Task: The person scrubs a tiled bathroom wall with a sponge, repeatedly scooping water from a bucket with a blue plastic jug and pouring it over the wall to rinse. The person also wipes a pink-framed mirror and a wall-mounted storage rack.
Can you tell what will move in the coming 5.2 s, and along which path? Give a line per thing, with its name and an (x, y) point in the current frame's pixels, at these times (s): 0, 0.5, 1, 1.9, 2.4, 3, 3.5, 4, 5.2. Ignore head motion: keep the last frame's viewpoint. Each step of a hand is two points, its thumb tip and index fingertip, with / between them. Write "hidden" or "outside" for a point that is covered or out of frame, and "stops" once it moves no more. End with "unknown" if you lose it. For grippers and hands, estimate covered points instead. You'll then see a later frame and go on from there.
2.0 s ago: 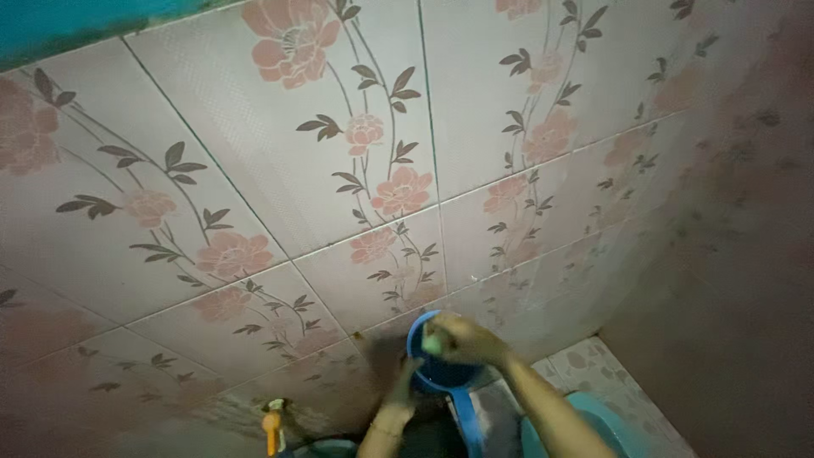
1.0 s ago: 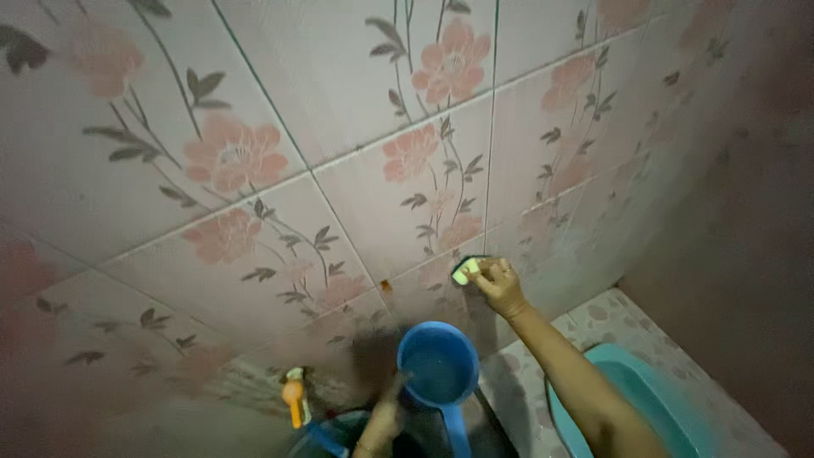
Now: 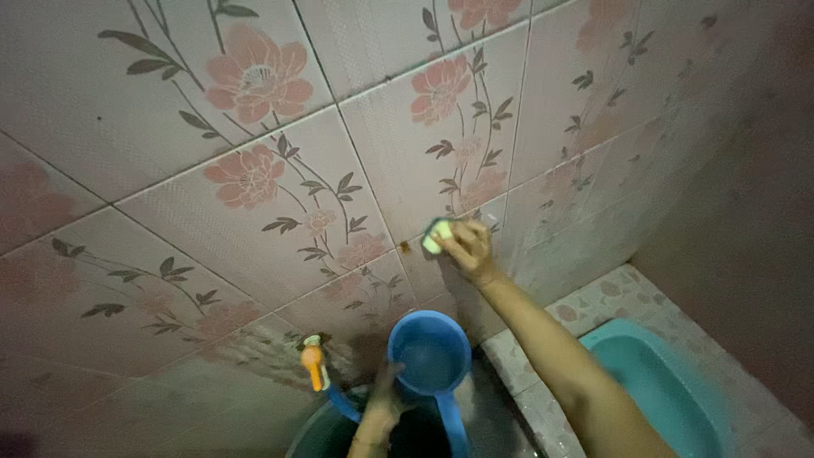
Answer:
yellow-green sponge: (436, 235) (417, 241) (352, 214) (387, 294) (304, 249) (370, 321) (271, 291) (323, 338) (328, 322)
blue plastic water dipper: (429, 352) (413, 356) (408, 356) (398, 367) (396, 379) (396, 393) (398, 401) (391, 423) (326, 446)
left hand: (399, 364)/(393, 354) (383, 369)/(384, 359) (375, 369)/(374, 360) (366, 383)/(370, 371) (363, 392)/(360, 383) (361, 408)/(364, 395) (364, 417)/(365, 402) (356, 434)/(356, 427) outside
right hand: (435, 249)/(438, 239) (427, 250)/(413, 241) (354, 222)/(350, 220) (397, 306)/(390, 303) (318, 257)/(305, 257) (383, 329)/(373, 326) (283, 301)/(269, 303) (341, 341)/(324, 340) (350, 326)/(335, 323)

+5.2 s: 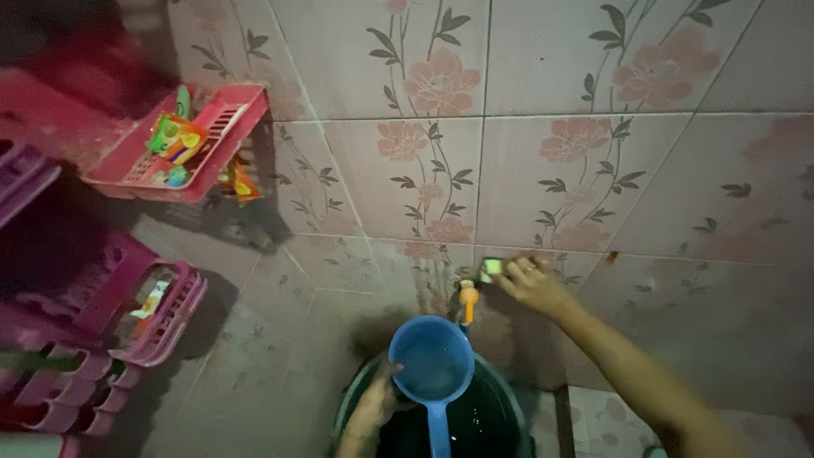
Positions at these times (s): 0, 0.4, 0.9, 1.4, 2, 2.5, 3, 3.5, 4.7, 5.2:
yellow-green sponge: (492, 268) (446, 266) (394, 261) (469, 269) (362, 261) (449, 275) (372, 264) (350, 275) (349, 284) (295, 223)
blue plastic water dipper: (431, 360) (426, 355) (407, 355) (411, 342) (400, 340) (396, 334) (383, 338) (356, 350) (357, 344) (359, 363)
left hand: (397, 362)/(396, 353) (391, 364)/(395, 355) (375, 360)/(373, 360) (376, 350)/(384, 351) (369, 346)/(382, 349) (362, 344)/(379, 345) (352, 343)/(371, 352) (321, 355)/(339, 359) (325, 342)/(339, 343) (328, 358)/(344, 360)
right hand: (508, 284)/(497, 273) (462, 284)/(450, 270) (404, 274)/(401, 266) (477, 292)/(471, 272) (369, 271)/(369, 262) (465, 294)/(455, 281) (376, 275)/(374, 260) (357, 285)/(355, 278) (368, 303)/(354, 290) (304, 238)/(295, 239)

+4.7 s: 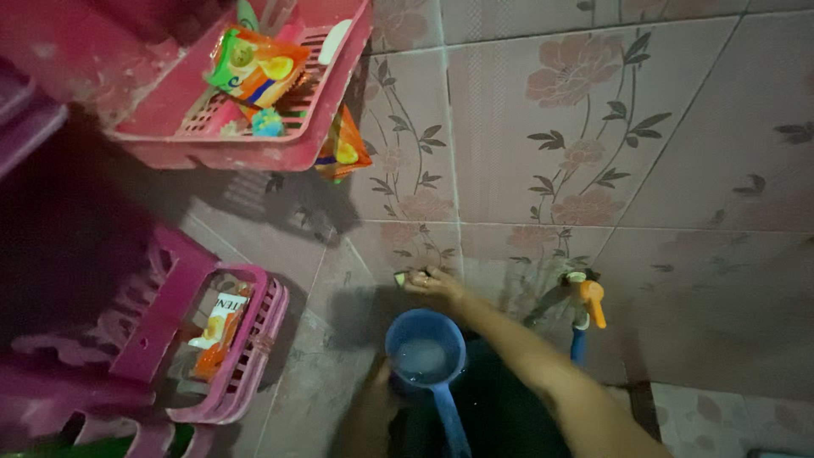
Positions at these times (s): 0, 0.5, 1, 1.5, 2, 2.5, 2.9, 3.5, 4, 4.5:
yellow-green sponge: (403, 279) (356, 212) (371, 270) (443, 284) (487, 267) (460, 270) (468, 264) (456, 273) (495, 259) (513, 272)
blue plastic water dipper: (425, 349) (426, 369) (428, 362) (431, 375) (440, 371) stops
left hand: (391, 349)/(401, 348) (394, 367)/(407, 366) (389, 370)/(402, 370) (401, 368)/(411, 371) (410, 377)/(417, 379) (417, 377)/(421, 384) (411, 377)/(422, 379) (413, 383)/(418, 382) (420, 383)/(421, 379) (424, 382)/(419, 375)
right hand: (426, 299)/(410, 285) (366, 230)/(358, 231) (388, 287)/(375, 271) (458, 302)/(450, 290) (490, 285)/(489, 269) (476, 291)/(466, 272) (486, 288)/(475, 265) (472, 292)/(466, 278) (501, 284)/(500, 259) (503, 296)/(517, 273)

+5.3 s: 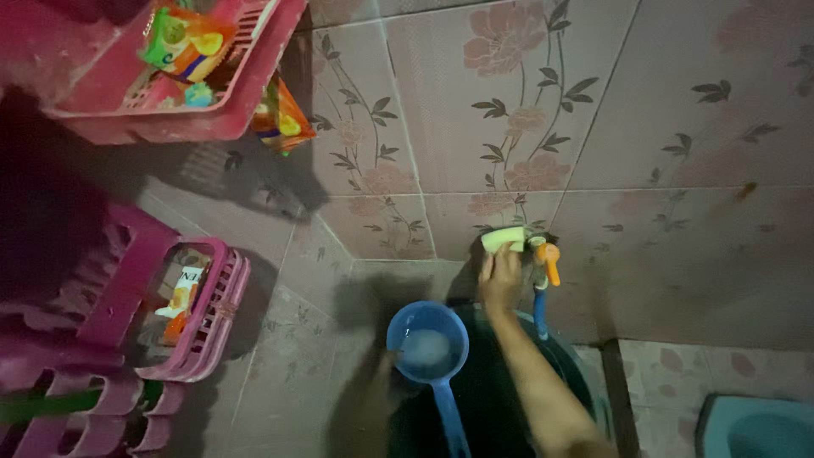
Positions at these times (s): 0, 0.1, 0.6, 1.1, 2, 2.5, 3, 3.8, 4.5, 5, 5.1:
yellow-green sponge: (504, 239) (488, 243) (423, 318) (436, 325) (472, 176) (474, 197) (503, 191) (615, 172) (602, 175) (474, 204) (478, 205)
blue plastic water dipper: (427, 342) (427, 338) (436, 320) (448, 318) (453, 291) (462, 291) (506, 282) (636, 262) (637, 274) (618, 298) (619, 305)
left hand: (405, 351)/(393, 341) (405, 351)/(391, 339) (423, 333)/(399, 311) (434, 333)/(407, 312) (436, 306)/(422, 293) (435, 320)/(433, 308) (477, 303)/(454, 271) (543, 205)/(528, 198) (591, 197)/(620, 176) (475, 218)/(480, 201) (488, 224)/(484, 205)
right hand: (486, 256)/(503, 239) (479, 265)/(492, 243) (436, 331)/(434, 326) (443, 325)/(447, 324) (505, 188)/(478, 183) (497, 216)/(482, 193) (508, 245)/(509, 192) (641, 216)/(624, 168) (639, 228)/(623, 187) (653, 281)/(655, 269) (653, 291)/(654, 280)

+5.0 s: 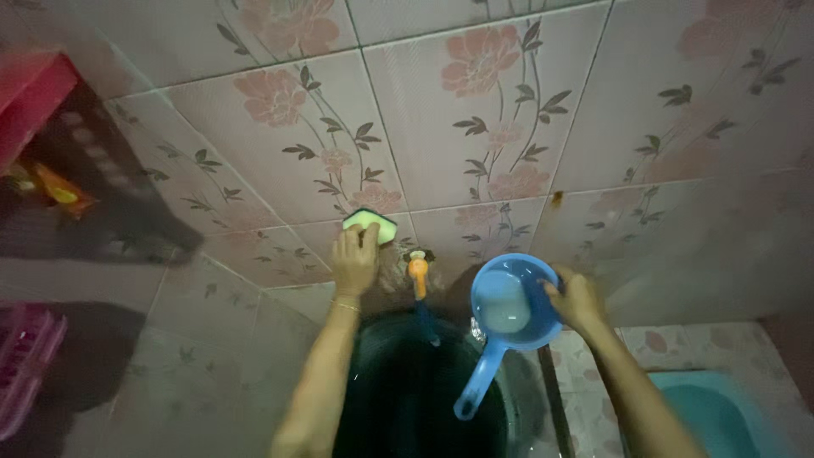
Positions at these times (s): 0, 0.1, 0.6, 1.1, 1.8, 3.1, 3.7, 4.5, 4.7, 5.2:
yellow-green sponge: (370, 226) (370, 227) (387, 248) (374, 276) (359, 273) (307, 301) (311, 277) (353, 273) (366, 267) (385, 279)
blue plastic water dipper: (516, 302) (518, 309) (512, 321) (525, 339) (514, 341) (525, 345) (526, 350) (532, 353) (536, 353) (545, 362)
left hand: (374, 239)/(374, 223) (383, 245)/(374, 227) (385, 268)/(393, 256) (370, 289)/(376, 279) (363, 279)/(361, 274) (312, 299)/(305, 298) (323, 280)/(313, 276) (358, 278)/(353, 273) (374, 271)/(372, 269) (383, 288)/(385, 284)
right hand: (543, 283)/(546, 271) (544, 293)/(546, 282) (538, 314)/(546, 310) (552, 341)/(560, 332) (537, 345)/(546, 338) (547, 350)/(554, 344) (550, 356)/(558, 347) (556, 359)/(563, 351) (560, 362)/(567, 352) (571, 367)/(580, 358)

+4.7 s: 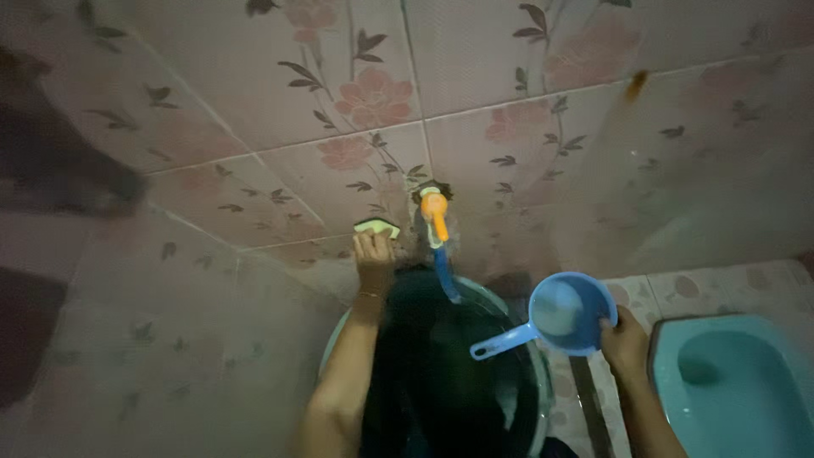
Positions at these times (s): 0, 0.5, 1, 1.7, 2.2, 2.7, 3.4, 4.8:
yellow-green sponge: (376, 229) (395, 243) (389, 216) (390, 235) (274, 173) outside (588, 194) (653, 361)
blue plastic water dipper: (572, 313) (582, 321) (593, 322) (603, 331) (608, 322) (637, 317) (652, 296) outside
left hand: (385, 234)/(384, 232) (394, 254)/(396, 249) (403, 236)/(403, 225) (380, 254)/(389, 244) (289, 189)/(282, 175) outside (595, 221)/(599, 208) (662, 334)/(668, 355)
right hand: (602, 320)/(608, 308) (614, 324)/(622, 314) (624, 328)/(635, 316) (636, 334)/(643, 326) (645, 326)/(650, 312) (680, 315)/(681, 302) (700, 285)/(700, 276) outside

